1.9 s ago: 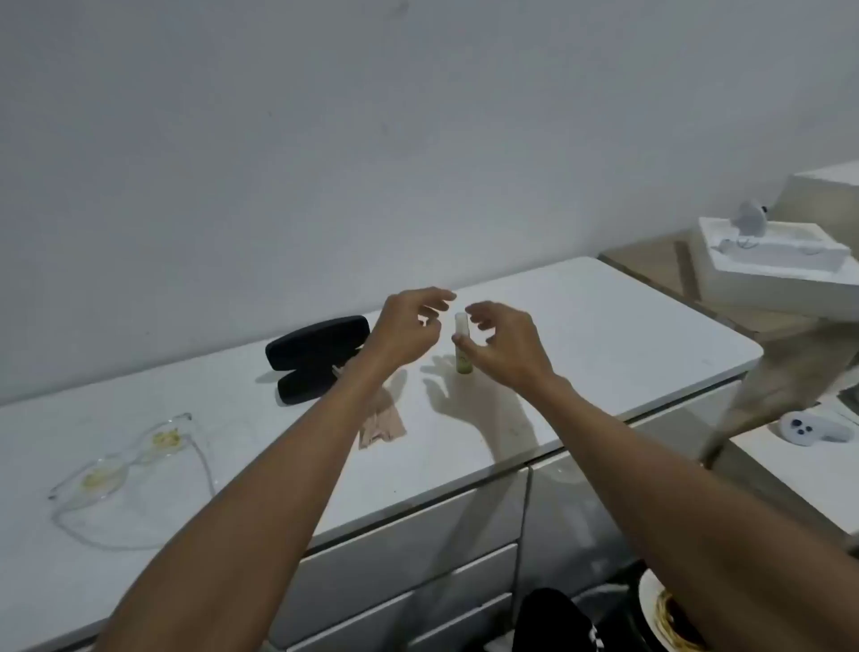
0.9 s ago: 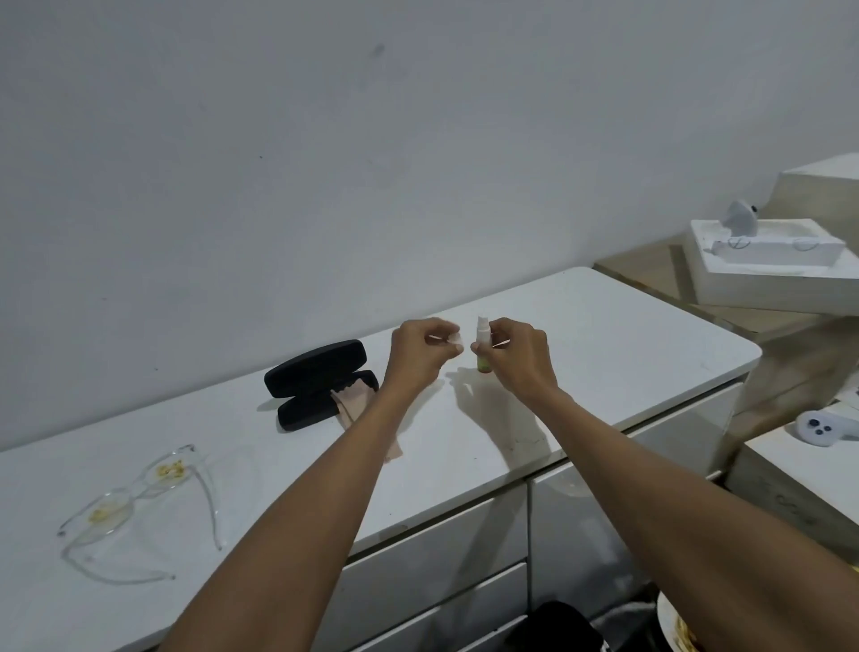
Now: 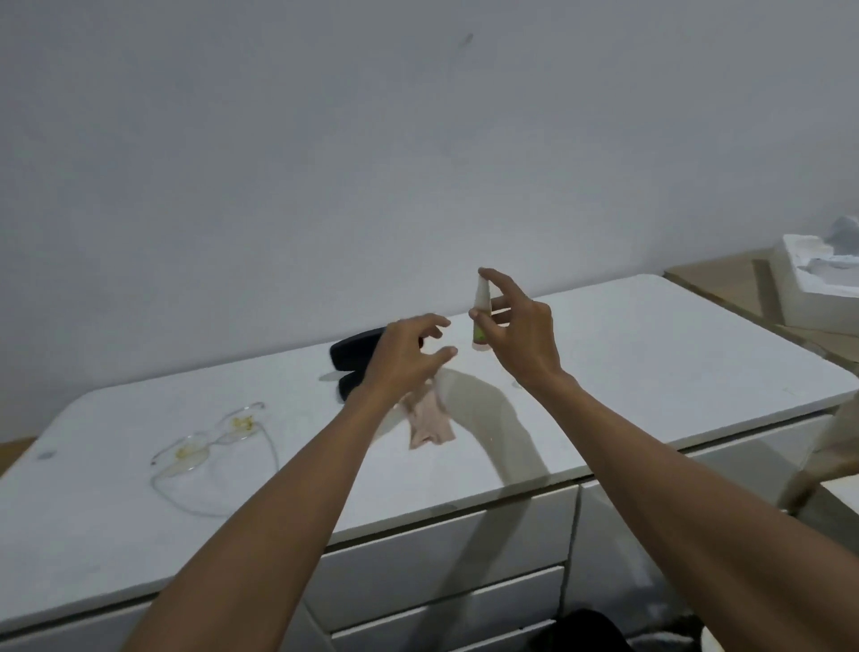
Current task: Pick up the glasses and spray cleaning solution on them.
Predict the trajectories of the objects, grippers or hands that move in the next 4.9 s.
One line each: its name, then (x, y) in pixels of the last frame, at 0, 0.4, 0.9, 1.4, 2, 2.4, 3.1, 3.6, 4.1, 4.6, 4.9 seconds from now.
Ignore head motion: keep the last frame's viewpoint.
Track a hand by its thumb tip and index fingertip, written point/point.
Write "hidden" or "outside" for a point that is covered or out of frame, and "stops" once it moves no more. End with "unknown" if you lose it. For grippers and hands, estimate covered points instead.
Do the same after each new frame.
small spray bottle with green label: (482, 313) (324, 331) (266, 362) (288, 361) (314, 360) (290, 372) (251, 361) (239, 363) (238, 359) (243, 351) (224, 360)
clear-framed glasses: (215, 440) (215, 440) (215, 440) (222, 429) (212, 423) (197, 375) (183, 363) (176, 359) (172, 360) (178, 363) (180, 363)
left hand: (455, 353)/(448, 328) (222, 379)/(239, 353) (151, 492)/(156, 461) (175, 469)/(172, 445) (166, 442)/(165, 432) (150, 396)/(141, 391) (131, 378)/(120, 370) (121, 376)/(110, 367) (116, 377)/(108, 369) (122, 381)/(113, 373) (129, 381)/(118, 372)
right hand: (474, 311)/(482, 272) (321, 334)/(313, 292) (260, 361)/(249, 319) (281, 362)/(273, 322) (311, 359)/(301, 321) (280, 377)/(264, 341) (244, 360)/(227, 333) (231, 357)/(208, 323) (230, 352)/(210, 320) (237, 350)/(223, 317) (215, 358)/(200, 328)

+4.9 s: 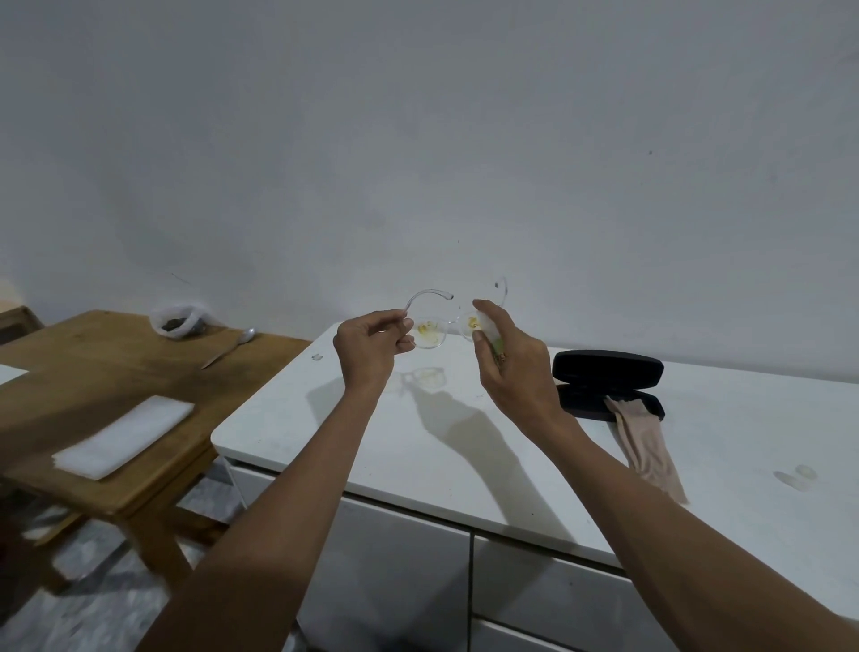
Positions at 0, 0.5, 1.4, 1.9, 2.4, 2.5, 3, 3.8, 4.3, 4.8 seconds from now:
small spray bottle with green label: (491, 336) (462, 336) (472, 331) (530, 338) (517, 330) (519, 333) (502, 339) (473, 340) (638, 316) (850, 410)
clear-framed glasses: (451, 325) (444, 323) (438, 322) (444, 303) (455, 298) (455, 298) (461, 296) (468, 299) (498, 299) (576, 331)
left hand: (408, 326)/(403, 317) (403, 323)/(396, 315) (395, 324)/(389, 316) (398, 306)/(390, 299) (408, 300)/(401, 292) (409, 300)/(402, 292) (412, 297)/(405, 289) (417, 298)/(412, 291) (451, 300)/(444, 291) (530, 327)/(522, 317)
right hand: (483, 331)/(480, 302) (454, 330)/(447, 300) (469, 325)/(470, 296) (515, 332)/(523, 300) (509, 324)/(514, 289) (511, 325)/(512, 293) (491, 329)/(496, 300) (464, 330)/(467, 305) (633, 315)/(641, 276) (838, 394)/outside

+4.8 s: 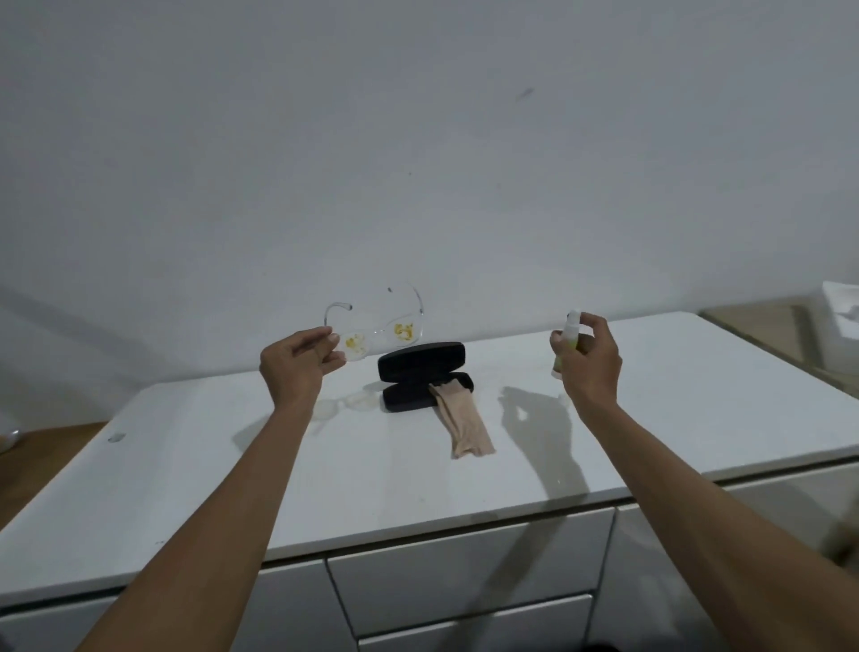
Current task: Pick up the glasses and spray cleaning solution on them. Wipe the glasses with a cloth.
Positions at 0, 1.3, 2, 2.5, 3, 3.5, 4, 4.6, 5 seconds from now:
small spray bottle with green label: (566, 344) (589, 390) stops
clear-framed glasses: (378, 335) (385, 362) (370, 358) (374, 352) (370, 337) (355, 343) (361, 336) (356, 333) (346, 342)
beige cleaning cloth: (463, 418) (459, 416) (438, 386) (398, 351) (387, 338) (376, 350) (386, 337) (378, 341) (386, 359)
left hand: (337, 342)/(329, 334) (339, 366)/(334, 360) (324, 362)/(320, 356) (327, 358)/(324, 353) (326, 344)/(323, 340) (310, 348)/(306, 342) (312, 343)/(313, 341) (306, 334)/(306, 331) (296, 344)/(298, 341)
right hand: (559, 335)/(570, 322) (464, 440)/(451, 426) (437, 367)/(430, 366) (410, 335)/(394, 344) (400, 317)/(402, 310) (380, 332)/(381, 326) (398, 315)/(398, 315) (375, 327)/(379, 323) (385, 339)/(388, 342)

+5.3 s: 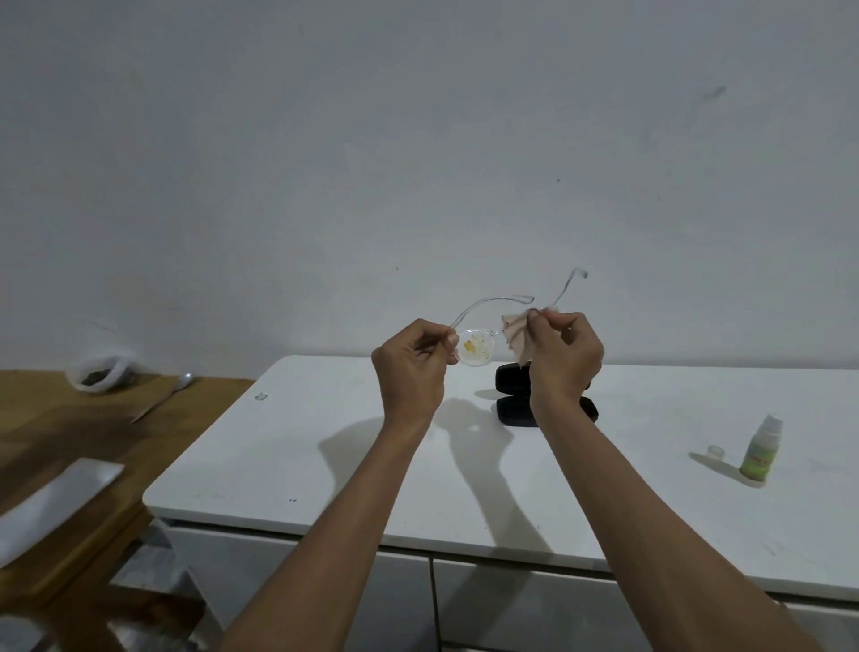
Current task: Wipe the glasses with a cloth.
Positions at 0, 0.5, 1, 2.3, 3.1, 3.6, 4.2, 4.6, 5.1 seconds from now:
clear-framed glasses: (498, 339) (498, 327) (474, 348) (481, 338) (481, 316) (483, 306) (475, 329) (493, 306) (487, 311)
beige cleaning cloth: (519, 336) (517, 331) (503, 373) (509, 360) (459, 346) (457, 330) (454, 354) (460, 334) (450, 327)
left hand: (448, 337)/(451, 340) (448, 325)/(449, 326) (423, 337)/(423, 333) (436, 336)/(438, 337) (440, 328)/(442, 327) (442, 320)/(441, 320) (431, 331)/(432, 332) (446, 318)/(445, 322) (438, 312)/(439, 313)
right hand: (536, 316)/(540, 322) (511, 315)/(514, 314) (498, 355)/(500, 360) (517, 338)/(521, 344) (467, 325)/(469, 317) (456, 317)/(462, 310) (449, 337)/(449, 334) (470, 317)/(473, 312) (448, 310)/(450, 306)

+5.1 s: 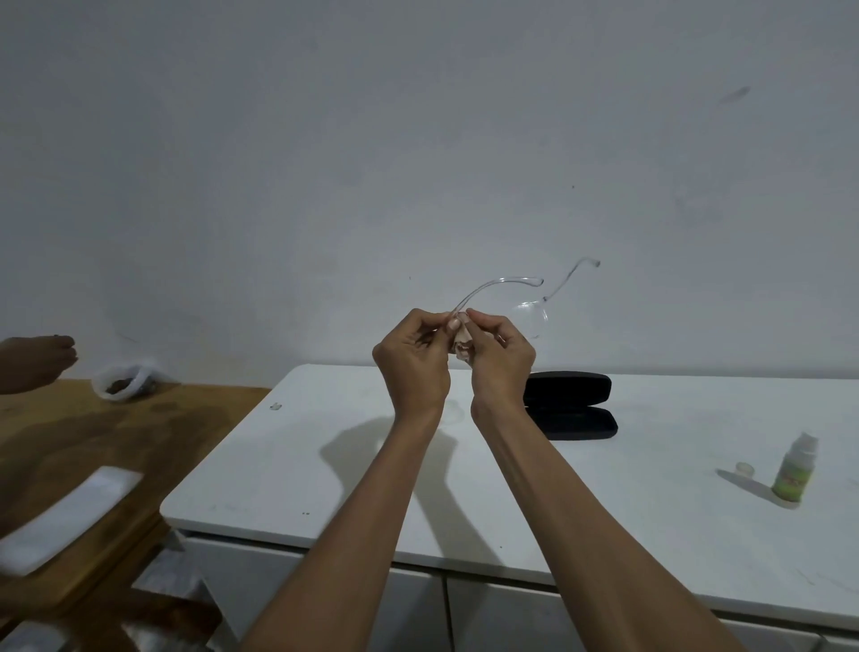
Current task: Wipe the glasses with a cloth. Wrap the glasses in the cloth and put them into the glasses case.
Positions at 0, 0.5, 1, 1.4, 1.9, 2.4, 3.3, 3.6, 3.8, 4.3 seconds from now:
clear-framed glasses: (501, 323) (484, 346) (502, 316) (497, 318) (482, 341) (454, 345) (381, 422) stops
beige cleaning cloth: (463, 339) (452, 369) (471, 342) (466, 348) (458, 370) (449, 378) (493, 402) (495, 404) (495, 399) (542, 362)
left hand: (450, 324)/(451, 325) (429, 336)/(431, 339) (459, 330)/(456, 342) (452, 329)/(451, 337) (431, 343)/(430, 350) (410, 345)/(409, 346) (334, 432)/(344, 425) (338, 440)/(348, 427) (327, 453)/(342, 404) (540, 368)/(534, 364)
right hand: (461, 322)/(463, 318) (448, 354)/(452, 353) (483, 329)/(482, 324) (464, 335)/(468, 332) (448, 357)/(453, 355) (452, 363)/(450, 359) (495, 385)/(494, 383) (495, 389)/(493, 387) (496, 380)/(493, 378) (547, 337)/(541, 335)

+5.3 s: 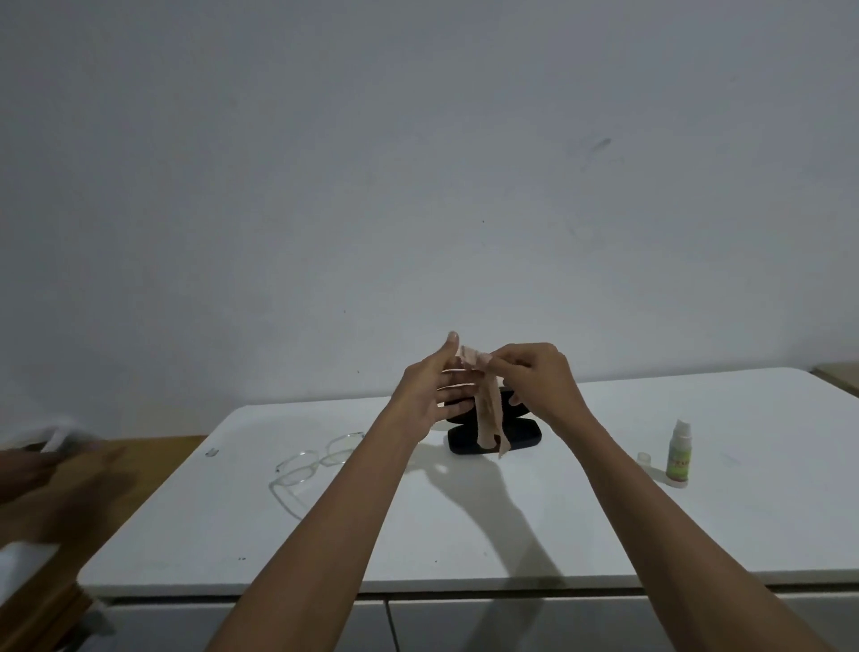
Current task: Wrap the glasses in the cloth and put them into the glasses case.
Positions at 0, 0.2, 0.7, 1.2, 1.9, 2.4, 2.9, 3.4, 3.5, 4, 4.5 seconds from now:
beige cleaning cloth: (487, 397) (483, 399) (474, 401) (484, 412) (484, 440) (489, 508) (488, 519) (491, 524) (489, 522) (489, 512) (487, 512)
left hand: (464, 337)/(478, 366) (489, 372)/(487, 373) (462, 375)/(463, 371) (458, 388)/(452, 386) (445, 434)/(445, 431) (444, 556)/(447, 547) (460, 466)/(455, 475) (459, 469)/(457, 467) (451, 472)/(450, 472) (444, 465)/(442, 455) (443, 470)/(441, 455)
right hand: (478, 351)/(480, 371) (495, 357)/(486, 367) (504, 360)/(508, 357) (520, 366)/(516, 363) (532, 430)/(528, 429) (559, 535)/(538, 535) (536, 469)/(524, 470) (509, 469)/(509, 468) (519, 466)/(515, 465) (524, 453)/(513, 448) (497, 467)/(487, 463)

